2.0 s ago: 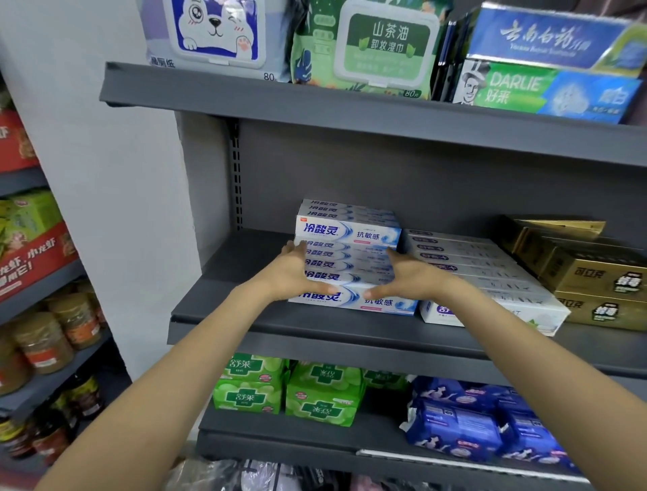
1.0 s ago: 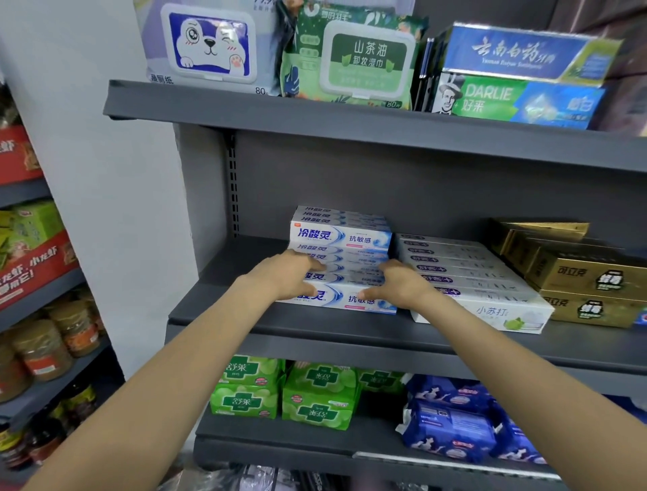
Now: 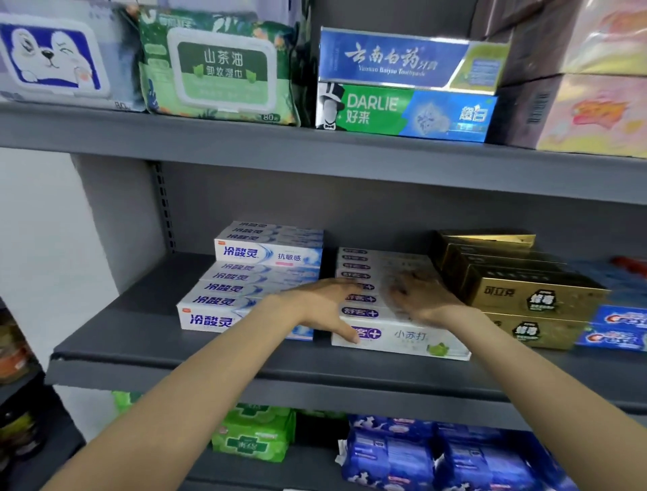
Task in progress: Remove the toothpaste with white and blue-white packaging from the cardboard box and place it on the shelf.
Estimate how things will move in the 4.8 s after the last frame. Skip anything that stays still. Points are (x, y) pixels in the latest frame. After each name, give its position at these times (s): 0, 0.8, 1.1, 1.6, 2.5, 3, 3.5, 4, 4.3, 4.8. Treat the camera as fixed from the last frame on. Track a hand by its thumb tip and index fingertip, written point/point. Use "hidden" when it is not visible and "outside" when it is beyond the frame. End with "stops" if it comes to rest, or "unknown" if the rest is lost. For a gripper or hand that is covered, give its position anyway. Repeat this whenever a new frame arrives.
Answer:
left hand: (362, 335)/(365, 279) (369, 335)/(368, 271) (368, 335)/(367, 271) (369, 336)/(367, 272) (362, 336)/(359, 269) (362, 336)/(358, 268) (361, 336)/(358, 268) (361, 327)/(353, 276) (361, 334)/(356, 278) (347, 293)/(341, 279)
right hand: (383, 286)/(392, 271) (377, 264)/(386, 253) (377, 266)/(382, 259) (378, 277)/(390, 264) (378, 259)/(381, 254) (380, 258)/(382, 252) (379, 271)/(383, 260) (386, 334)/(389, 283) (386, 329)/(390, 283) (367, 302)/(386, 278)

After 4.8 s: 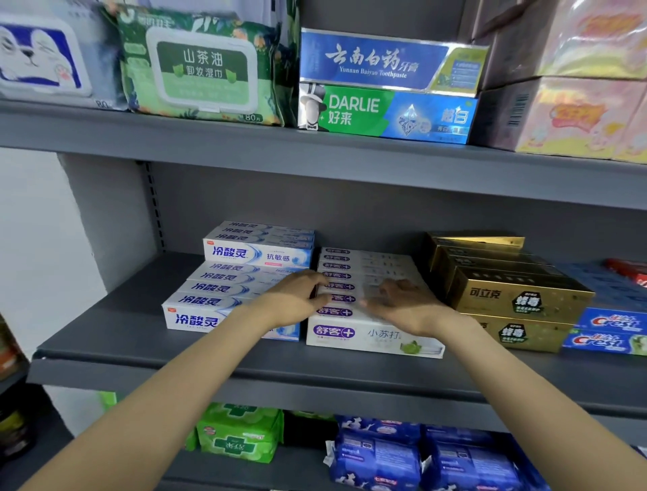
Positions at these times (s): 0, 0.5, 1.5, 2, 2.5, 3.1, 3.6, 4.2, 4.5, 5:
stack of gold toothpaste boxes: (505, 292) (505, 292) (505, 297) (505, 294) (494, 293) (492, 292) (512, 294) (499, 295) (495, 295) (501, 295)
left hand: (333, 293)/(329, 280) (356, 281)/(346, 272) (452, 267)/(447, 280) (484, 255)/(463, 267) (460, 238)/(451, 258) (445, 224)/(456, 242) (416, 258)/(417, 258) (433, 247)/(431, 254) (460, 239)/(461, 258) (459, 232)/(468, 259)
right hand: (353, 302)/(374, 279) (365, 283)/(373, 274) (498, 289)/(503, 266) (548, 261)/(535, 261) (532, 248)/(523, 258) (518, 240)/(515, 236) (486, 256)/(463, 240) (496, 239)/(487, 236) (525, 254)/(528, 259) (494, 260)/(488, 257)

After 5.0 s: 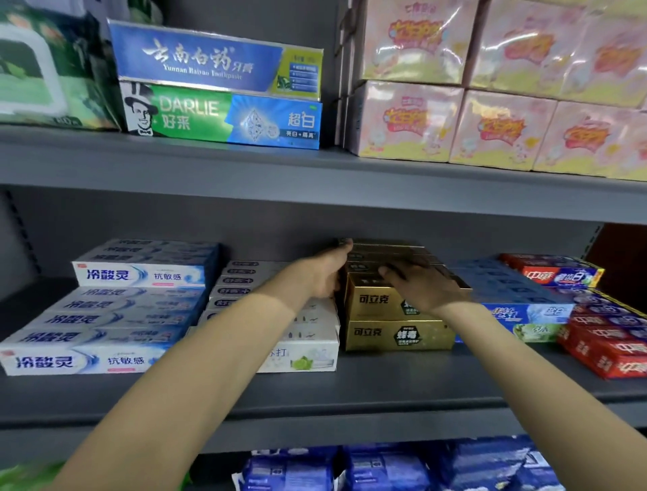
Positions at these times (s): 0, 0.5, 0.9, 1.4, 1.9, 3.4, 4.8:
left hand: (352, 238)/(366, 264) (356, 248)/(363, 261) (356, 255)/(362, 268) (479, 283)/(476, 271) (585, 305)/(570, 292) (608, 312)/(577, 285) (491, 331)/(482, 272)
right hand: (383, 264)/(384, 261) (381, 265)/(381, 256) (396, 270)/(392, 265) (508, 307)/(502, 290) (610, 321)/(605, 300) (631, 319)/(612, 311) (514, 284)/(505, 270)

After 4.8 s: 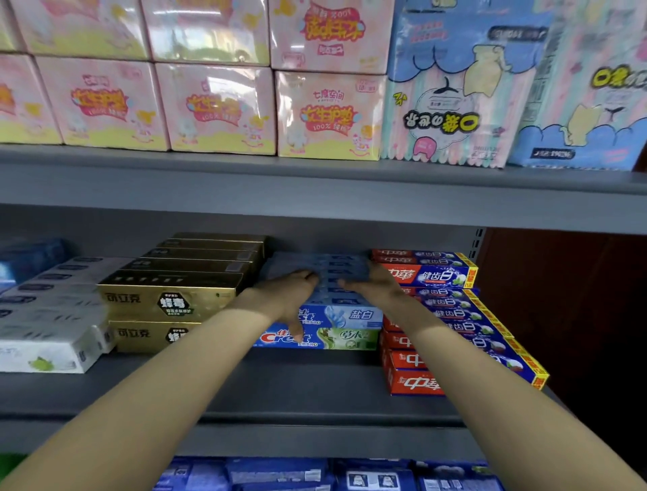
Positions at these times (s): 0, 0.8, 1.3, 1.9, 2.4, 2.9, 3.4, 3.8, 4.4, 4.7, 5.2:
row of red and blue toothpaste boxes: (445, 319) (445, 319) (445, 319) (450, 326) (445, 327) (439, 327) (429, 327) (426, 326) (413, 325) (404, 325) (404, 327)
left hand: (300, 337)/(319, 271) (300, 336)/(319, 272) (336, 334)/(347, 274) (479, 354)/(440, 297) (463, 383)/(437, 308) (451, 381)/(428, 308) (437, 382)/(417, 308) (432, 381)/(416, 307) (416, 380)/(402, 306) (406, 381)/(393, 309) (419, 385)/(408, 311)
right hand: (336, 285)/(345, 269) (327, 274)/(350, 267) (359, 279)/(360, 265) (463, 308)/(466, 290) (456, 306)/(463, 285) (451, 306)/(457, 286) (440, 304)/(449, 286) (436, 305)/(447, 285) (423, 306)/(436, 286) (413, 305)/(427, 283) (418, 303)/(428, 292)

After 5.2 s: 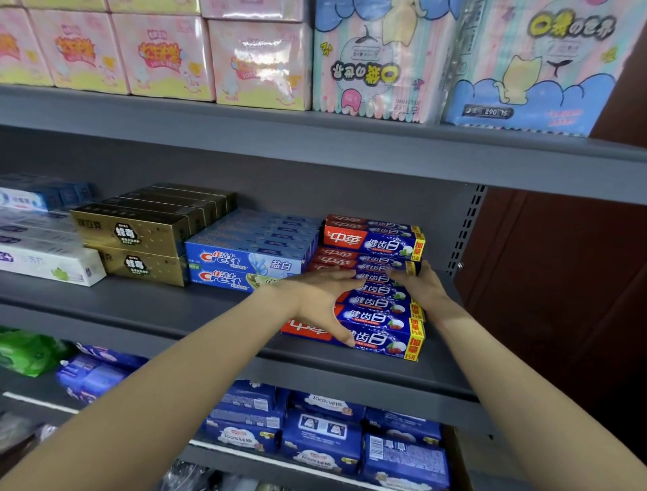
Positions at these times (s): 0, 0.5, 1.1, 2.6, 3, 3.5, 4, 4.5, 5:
left hand: (355, 340)/(367, 276) (354, 338)/(366, 275) (342, 336)/(357, 274) (329, 289)/(315, 269) (332, 289)/(321, 283) (343, 332)/(342, 279) (360, 264)/(357, 218) (359, 260)/(357, 220) (345, 248)/(348, 216)
right hand: (384, 272)/(402, 265) (378, 268)/(402, 254) (368, 267)/(394, 253) (380, 284)/(384, 269) (370, 295)/(384, 281) (358, 298)/(376, 276) (409, 265)/(414, 257) (396, 266)/(395, 257) (394, 253)/(388, 236)

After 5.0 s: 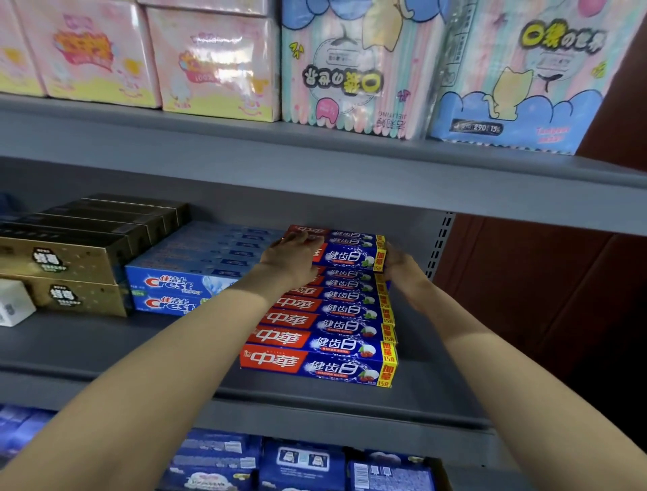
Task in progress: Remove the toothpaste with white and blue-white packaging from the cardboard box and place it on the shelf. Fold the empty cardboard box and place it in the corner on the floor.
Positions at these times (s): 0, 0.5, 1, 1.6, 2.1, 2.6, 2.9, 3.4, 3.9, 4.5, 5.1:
left hand: (321, 265)/(323, 230) (341, 294)/(334, 288) (303, 320)/(286, 289) (302, 326)/(272, 303) (290, 356)/(309, 313) (260, 362)/(273, 336) outside unknown
right hand: (373, 268)/(366, 249) (361, 305)/(360, 277) (344, 329)/(355, 307) (330, 365)/(363, 316) (330, 362)/(335, 320) (302, 382)/(306, 350) outside unknown

